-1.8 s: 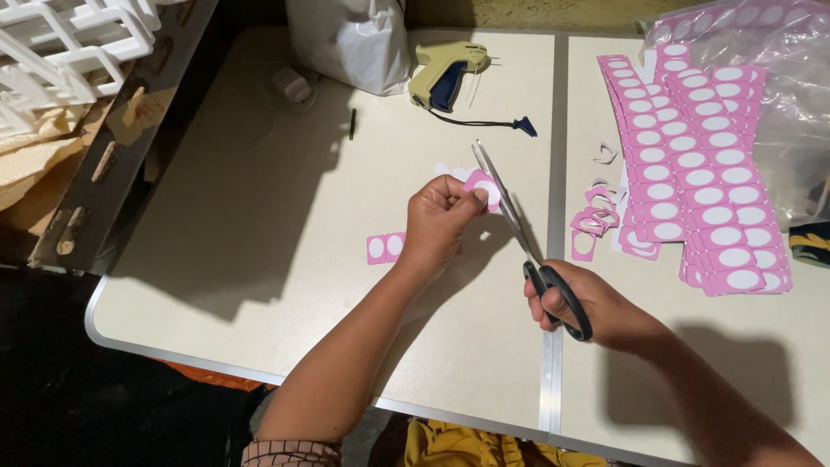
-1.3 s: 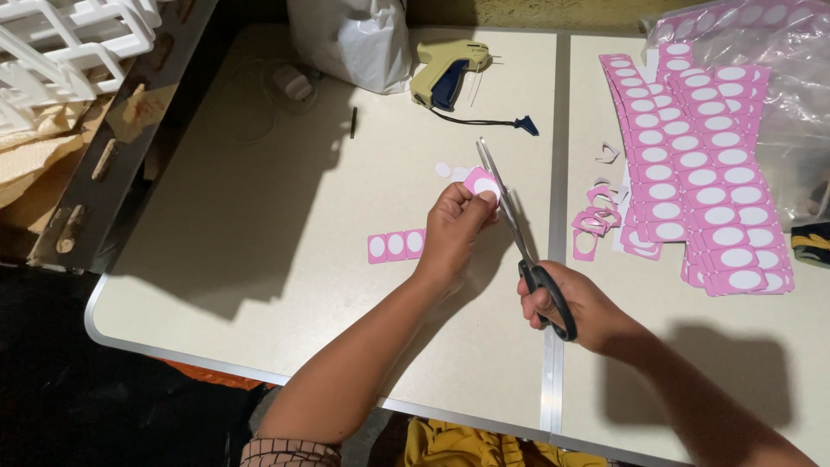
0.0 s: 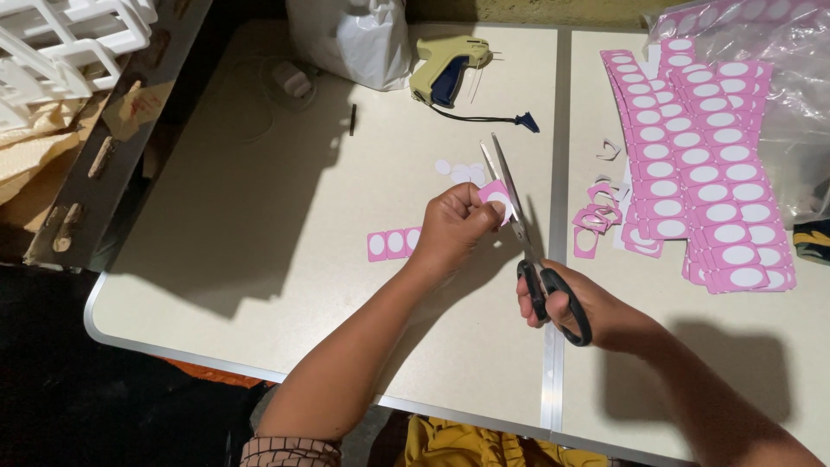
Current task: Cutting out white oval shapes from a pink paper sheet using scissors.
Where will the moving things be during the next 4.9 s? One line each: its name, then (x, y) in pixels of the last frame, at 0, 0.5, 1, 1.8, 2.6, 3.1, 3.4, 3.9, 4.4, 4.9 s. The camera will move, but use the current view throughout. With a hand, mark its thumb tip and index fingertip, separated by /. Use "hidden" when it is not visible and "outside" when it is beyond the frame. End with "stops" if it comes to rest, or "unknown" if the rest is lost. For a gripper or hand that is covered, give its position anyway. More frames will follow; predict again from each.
right hand: (553, 295)/(521, 296) (555, 298)/(529, 304) (555, 296)/(535, 302) (548, 289)/(537, 302) (555, 300)/(516, 294) (550, 299)/(520, 294) (551, 300)/(524, 298) (552, 298)/(529, 301) (542, 287)/(523, 291) (539, 289)/(514, 293)

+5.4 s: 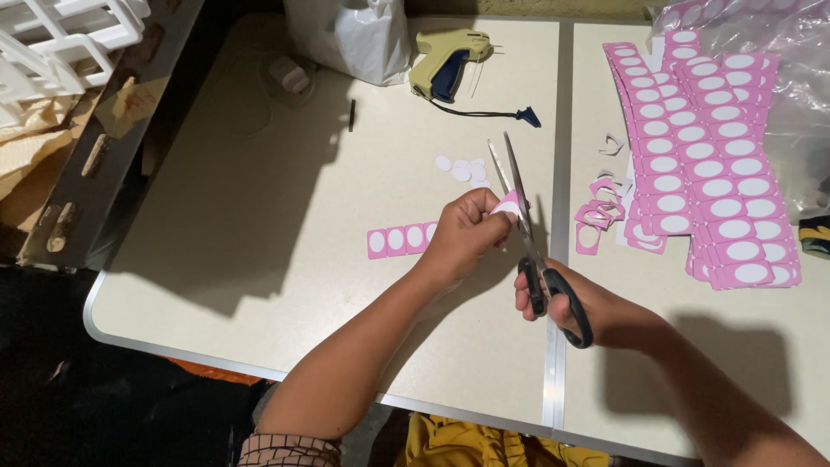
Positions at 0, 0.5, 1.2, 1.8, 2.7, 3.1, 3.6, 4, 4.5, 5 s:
small pink paper piece with one white oval: (507, 208) (507, 207) (504, 208) (500, 207) (497, 201) (498, 205) (493, 205) (490, 207) (499, 193) (499, 196)
left hand: (513, 220)/(499, 228) (514, 219)/(502, 228) (512, 222)/(498, 228) (507, 220)/(494, 224) (507, 206)/(497, 215) (508, 211)/(496, 219) (503, 214)/(488, 219) (500, 216)/(484, 220) (508, 201)/(496, 207) (504, 207)/(493, 215)

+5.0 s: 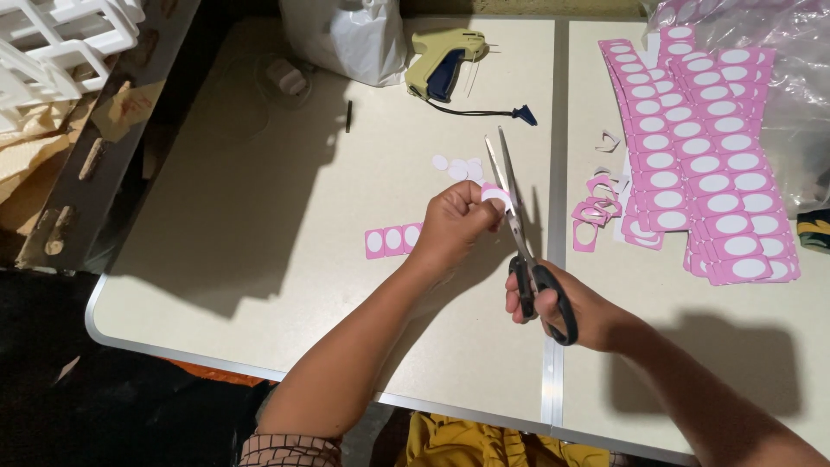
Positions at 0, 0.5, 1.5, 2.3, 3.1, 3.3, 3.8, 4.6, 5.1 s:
left hand: (501, 207)/(490, 214) (499, 211)/(487, 216) (486, 218)/(473, 220) (490, 201)/(479, 210) (506, 214)/(496, 218) (504, 215)/(495, 218) (499, 214)/(489, 218) (500, 198)/(495, 205) (506, 213)/(498, 215)
right hand: (547, 293)/(508, 291) (558, 299)/(512, 292) (560, 309)/(528, 309) (540, 302)/(524, 292) (548, 305)/(515, 289) (544, 305)/(513, 291) (549, 302)/(519, 294) (525, 295)/(518, 288) (545, 303)/(513, 292)

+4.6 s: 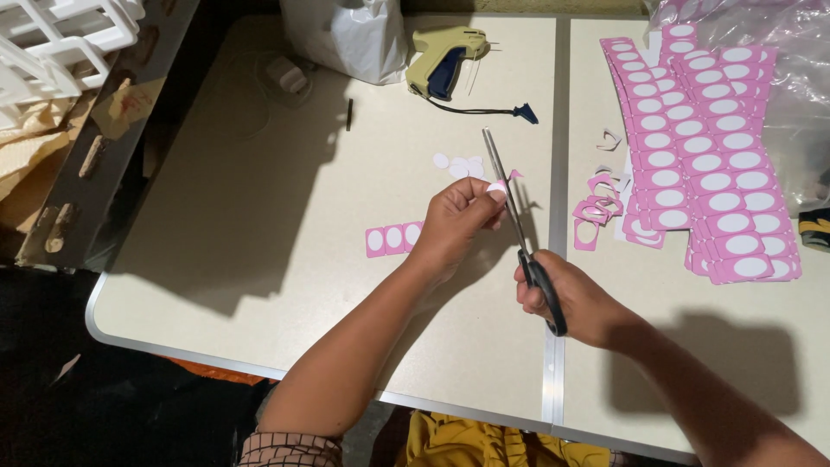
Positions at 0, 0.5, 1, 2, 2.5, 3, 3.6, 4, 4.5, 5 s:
small pink paper piece with one white oval: (497, 189) (502, 200) (499, 200) (488, 206) (496, 191) (502, 202) stops
left hand: (501, 196)/(495, 203) (507, 211)/(498, 213) (504, 207)/(495, 212) (489, 216)/(479, 218) (500, 195)/(494, 202) (507, 210)/(500, 215) (510, 208)/(502, 212) (507, 211)/(498, 215) (512, 211)/(506, 209) (506, 214)/(498, 215)
right hand: (526, 293)/(519, 286) (546, 301)/(514, 291) (545, 297)/(513, 290) (548, 304)/(527, 301) (525, 293)/(518, 288) (547, 303)/(519, 285) (555, 305)/(516, 288) (553, 305)/(520, 292) (558, 293)/(530, 290) (562, 295)/(540, 293)

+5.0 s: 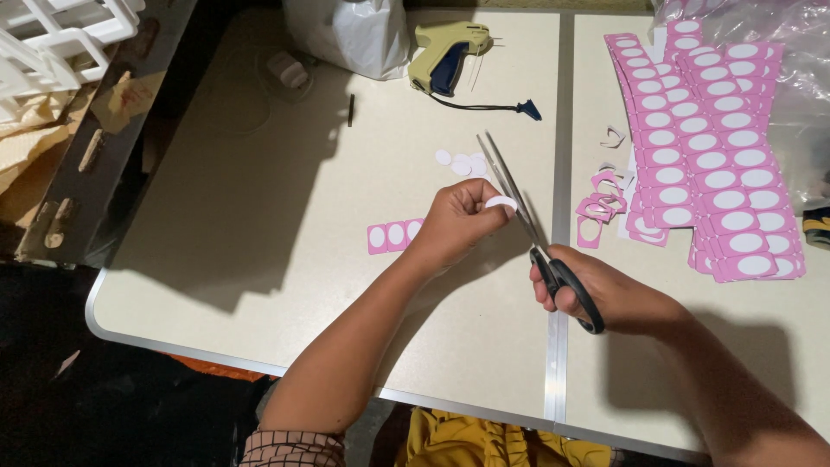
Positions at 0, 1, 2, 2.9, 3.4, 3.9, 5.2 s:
black-handled scissors: (533, 233) (534, 240) (531, 234) (630, 178) (794, 130) (779, 128) (796, 127)
pile of pink paper scraps: (600, 205) (600, 205) (600, 205) (616, 221) (625, 230) hidden (736, 337)
left hand: (509, 211)/(501, 212) (506, 220)/(498, 221) (504, 215)/(495, 217) (482, 225)/(476, 186) (617, 273)/(594, 257) (668, 273)/(640, 214) (718, 353)/(721, 296)
right hand: (565, 293)/(542, 291) (574, 296)/(545, 299) (556, 294)/(546, 295) (623, 211)/(604, 227) (753, 160)/(727, 179) (729, 160)/(716, 179) (752, 168)/(734, 187)

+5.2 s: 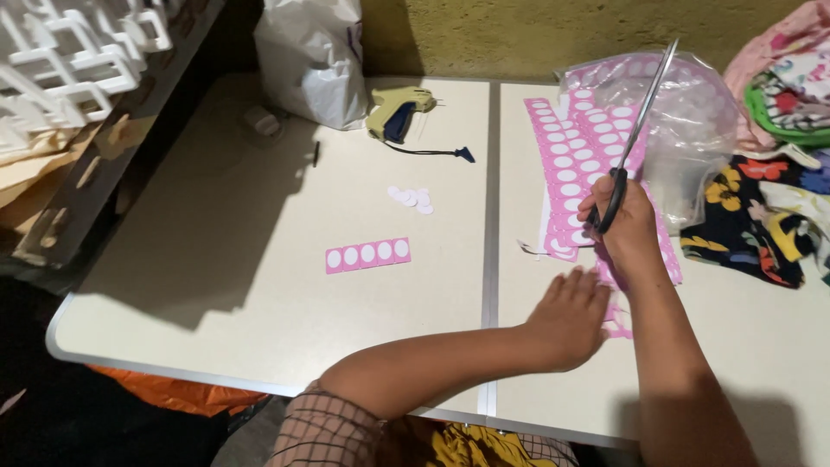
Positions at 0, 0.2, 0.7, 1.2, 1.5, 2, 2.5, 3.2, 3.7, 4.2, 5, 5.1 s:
black-handled scissors: (628, 149) (567, 177) (476, 240) (472, 247) (487, 234) (523, 207) (495, 208) (469, 272) stops
short pink strip with five white ovals: (368, 254) (368, 254) (390, 246) (419, 241) (437, 206) (453, 243) (441, 246) (421, 237) stops
pile of pink paper scraps: (615, 315) (602, 330) (596, 320) stops
left hand: (606, 332)/(605, 286) (601, 345)/(600, 315) (397, 268)/(382, 224) (425, 259)/(410, 238) (447, 218)/(433, 198) (452, 259)/(451, 225) (440, 248)/(437, 250) (427, 226)/(428, 234) stops
right hand: (604, 179)/(598, 195) (549, 218)/(549, 222) (475, 263)/(469, 280) (472, 270)/(467, 288) (483, 259)/(479, 278) (480, 255)/(492, 246) (464, 259)/(476, 252) (495, 309)/(474, 318) (489, 312)/(470, 322) (488, 312)/(471, 324) (487, 313)/(476, 323) (485, 313)/(478, 322)

